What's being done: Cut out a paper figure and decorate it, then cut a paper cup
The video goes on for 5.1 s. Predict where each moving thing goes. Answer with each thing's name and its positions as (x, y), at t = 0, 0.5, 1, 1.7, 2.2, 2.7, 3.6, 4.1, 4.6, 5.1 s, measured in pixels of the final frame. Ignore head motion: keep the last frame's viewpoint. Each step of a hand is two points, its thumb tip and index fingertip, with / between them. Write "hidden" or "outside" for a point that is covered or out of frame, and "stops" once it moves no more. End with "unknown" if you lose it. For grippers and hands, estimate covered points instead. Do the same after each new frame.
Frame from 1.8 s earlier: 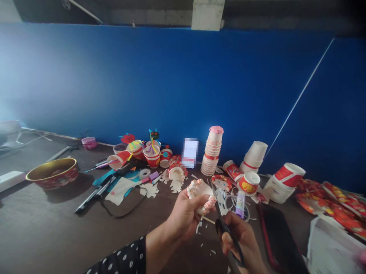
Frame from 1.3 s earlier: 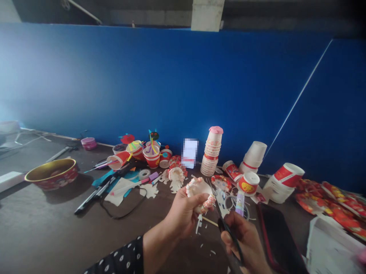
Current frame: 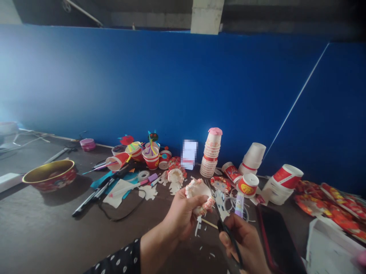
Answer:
left hand: (211, 196)/(204, 191) (214, 200)/(207, 198) (215, 199)/(207, 196) (207, 190)/(200, 190) (210, 196)/(205, 196) (210, 195)/(204, 194) (211, 199)/(205, 196) (211, 197)/(204, 194) (213, 199)/(206, 198) (218, 200)/(207, 197)
right hand: (219, 230)/(229, 237) (223, 236)/(223, 236) (222, 233)/(224, 235) (215, 236)/(210, 225) (215, 238)/(209, 229) (216, 237)/(211, 232) (216, 238)/(212, 234) (214, 236)/(211, 237) (210, 236)/(208, 237) (211, 236)/(212, 245)

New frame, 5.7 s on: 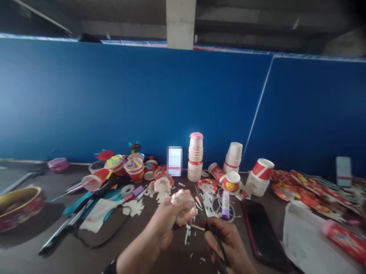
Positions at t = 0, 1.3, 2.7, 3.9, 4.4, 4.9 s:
black-handled scissors: (210, 228) (194, 231) (197, 231) (196, 242) (194, 254) (194, 254)
paper figure head with curled fringe: (183, 205) hidden (176, 202) (179, 201) (181, 201) (183, 199)
white paper figure body cutout: (209, 207) (209, 207) (209, 207) (209, 207) (209, 207) (212, 218)
right hand: (201, 231)/(195, 229) (194, 240)/(197, 230) (197, 239)/(199, 240) (207, 262)/(200, 246) (215, 219)/(213, 213) (215, 223)/(215, 217)

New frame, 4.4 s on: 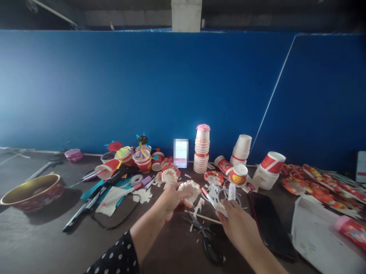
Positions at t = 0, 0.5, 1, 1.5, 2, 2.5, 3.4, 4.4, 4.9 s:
paper figure head with curled fringe: (189, 191) (191, 189) (196, 194) (198, 196) (198, 197) (199, 198) (206, 202) (205, 198) (204, 198)
white paper figure body cutout: (218, 206) (217, 209) (198, 221) (194, 221) (193, 221) (195, 223) (202, 232) (202, 229) (200, 230)
left hand: (195, 193)/(193, 189) (194, 194)/(192, 192) (200, 200)/(195, 198) (201, 203)/(196, 201) (201, 206)/(196, 204) (200, 207)/(197, 204) (205, 213)/(208, 208) (202, 208)/(202, 211) (205, 208)/(203, 212)
right hand: (223, 210)/(220, 204) (222, 213)/(222, 207) (204, 218)/(204, 226) (202, 217)/(204, 229) (201, 220)/(203, 231) (200, 221)/(201, 231) (203, 212)/(203, 217) (203, 212)/(203, 213) (203, 211)/(204, 213)

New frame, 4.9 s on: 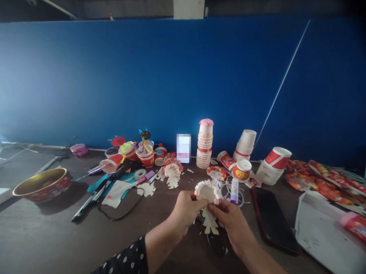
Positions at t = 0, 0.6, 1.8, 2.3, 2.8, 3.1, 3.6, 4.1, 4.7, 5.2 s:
paper figure head with curled fringe: (208, 193) (208, 193) (207, 192) (205, 192) (206, 194) (200, 188) (199, 189) (193, 181) (193, 181) (200, 190)
white paper figure body cutout: (210, 221) (210, 223) (208, 218) (210, 220) (208, 221) (206, 211) (205, 211) (199, 201) (199, 201) (206, 214)
left hand: (208, 202)/(207, 206) (207, 205)/(206, 210) (205, 202)/(208, 199) (206, 202)/(206, 197) (205, 203)/(204, 194) (204, 196)/(201, 192) (204, 197)/(201, 191) (196, 188)/(193, 183) (197, 186)/(193, 184) (206, 198)/(203, 194)
right hand: (207, 205)/(208, 207) (209, 202)/(207, 206) (205, 207)/(203, 205) (204, 207)/(201, 206) (204, 211)/(202, 210) (205, 209)/(205, 214) (204, 208)/(206, 214) (221, 195)/(221, 198) (213, 201)/(214, 206) (203, 209)/(204, 214)

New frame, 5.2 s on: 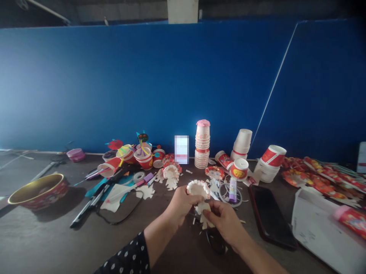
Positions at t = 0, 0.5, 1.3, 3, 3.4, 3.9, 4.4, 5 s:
paper figure head with curled fringe: (198, 190) (198, 191) (199, 192) (191, 182) (185, 178) (189, 185) (184, 186) (190, 192)
white paper figure body cutout: (205, 214) (205, 214) (207, 215) (199, 203) (195, 196) (196, 205) (193, 208) (196, 216)
white marker with orange ends: (214, 196) (214, 196) (214, 196) (214, 196) (214, 196) (214, 197) (210, 194) (203, 191)
left hand: (204, 198)/(201, 194) (203, 197)/(200, 200) (204, 200)/(202, 201) (197, 191)/(197, 188) (192, 185)/(190, 178) (195, 193)/(194, 189) (190, 187)/(190, 187) (194, 197)/(192, 191)
right hand: (201, 210)/(203, 214) (203, 208)/(205, 216) (204, 208)/(207, 217) (214, 193)/(215, 203) (221, 195)/(220, 198) (220, 203)/(218, 202) (212, 201)/(215, 207) (207, 202)/(210, 207)

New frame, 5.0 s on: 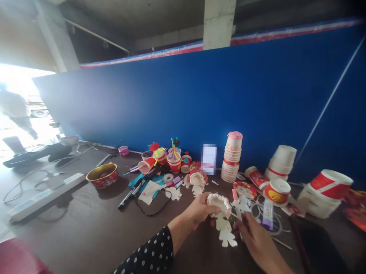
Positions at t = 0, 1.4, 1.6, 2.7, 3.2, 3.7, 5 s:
paper figure head with curled fringe: (219, 204) (232, 232) (232, 233) (232, 233) (231, 233) (253, 215) hidden
white paper figure body cutout: (225, 231) (239, 266) (239, 266) (239, 266) (238, 265) (263, 247) hidden
white marker with orange ends: (237, 206) (254, 211) (254, 211) (271, 222) (254, 232) (274, 220) hidden
left hand: (224, 210)/(221, 204) (230, 245)/(233, 219) (215, 210)/(218, 203) (218, 200)/(220, 203) (214, 221)/(219, 216) (227, 215)/(229, 218) (223, 202)/(228, 202)
right hand: (237, 220)/(240, 227) (257, 210)/(256, 211) (257, 209)/(258, 211) (255, 211)/(255, 219) (239, 223)/(236, 214) (258, 211)/(264, 207) unknown

